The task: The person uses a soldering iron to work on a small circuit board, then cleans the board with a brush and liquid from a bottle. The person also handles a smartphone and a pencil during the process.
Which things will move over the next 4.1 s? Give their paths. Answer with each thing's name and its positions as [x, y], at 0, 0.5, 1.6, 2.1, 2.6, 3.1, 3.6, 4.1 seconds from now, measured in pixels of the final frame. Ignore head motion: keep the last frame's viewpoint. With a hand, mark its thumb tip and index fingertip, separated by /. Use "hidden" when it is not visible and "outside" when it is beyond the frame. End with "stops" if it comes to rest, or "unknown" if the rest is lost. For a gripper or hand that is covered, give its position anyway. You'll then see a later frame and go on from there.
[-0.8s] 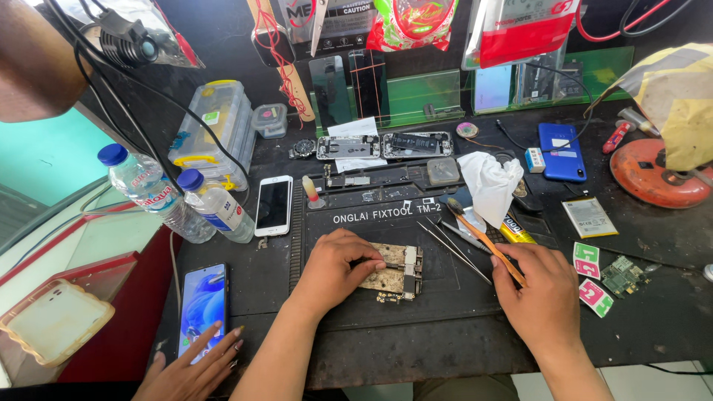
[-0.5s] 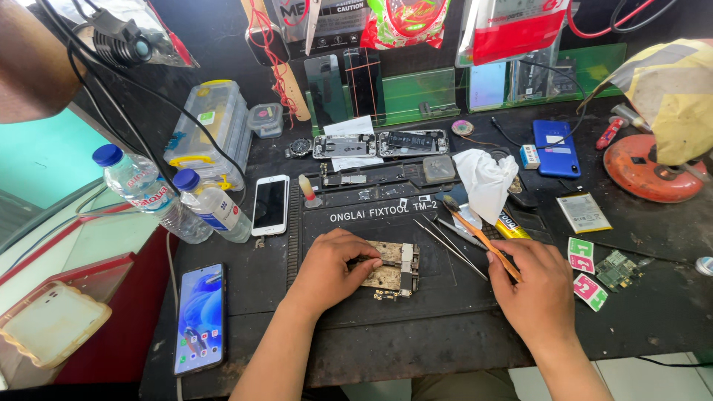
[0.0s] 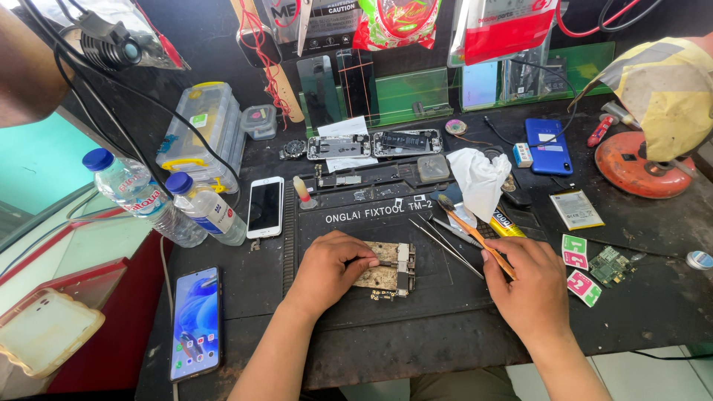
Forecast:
worn metal circuit board holder: [383, 268] [384, 271] [381, 269] [377, 267] [378, 265] [384, 260] [388, 255] [389, 253]
left hand: [378, 262]/[376, 259] [387, 268]/[389, 257] [356, 258]/[356, 254] [339, 239]/[343, 220] [361, 245]/[359, 242] [360, 254]/[372, 247] [354, 243]/[378, 236] [343, 233]/[351, 227]
right hand: [490, 254]/[489, 242] [505, 256]/[491, 239] [500, 255]/[494, 241] [485, 260]/[482, 258] [489, 261]/[482, 257] [489, 258]/[482, 251] [493, 261]/[484, 253] [510, 266]/[497, 257]

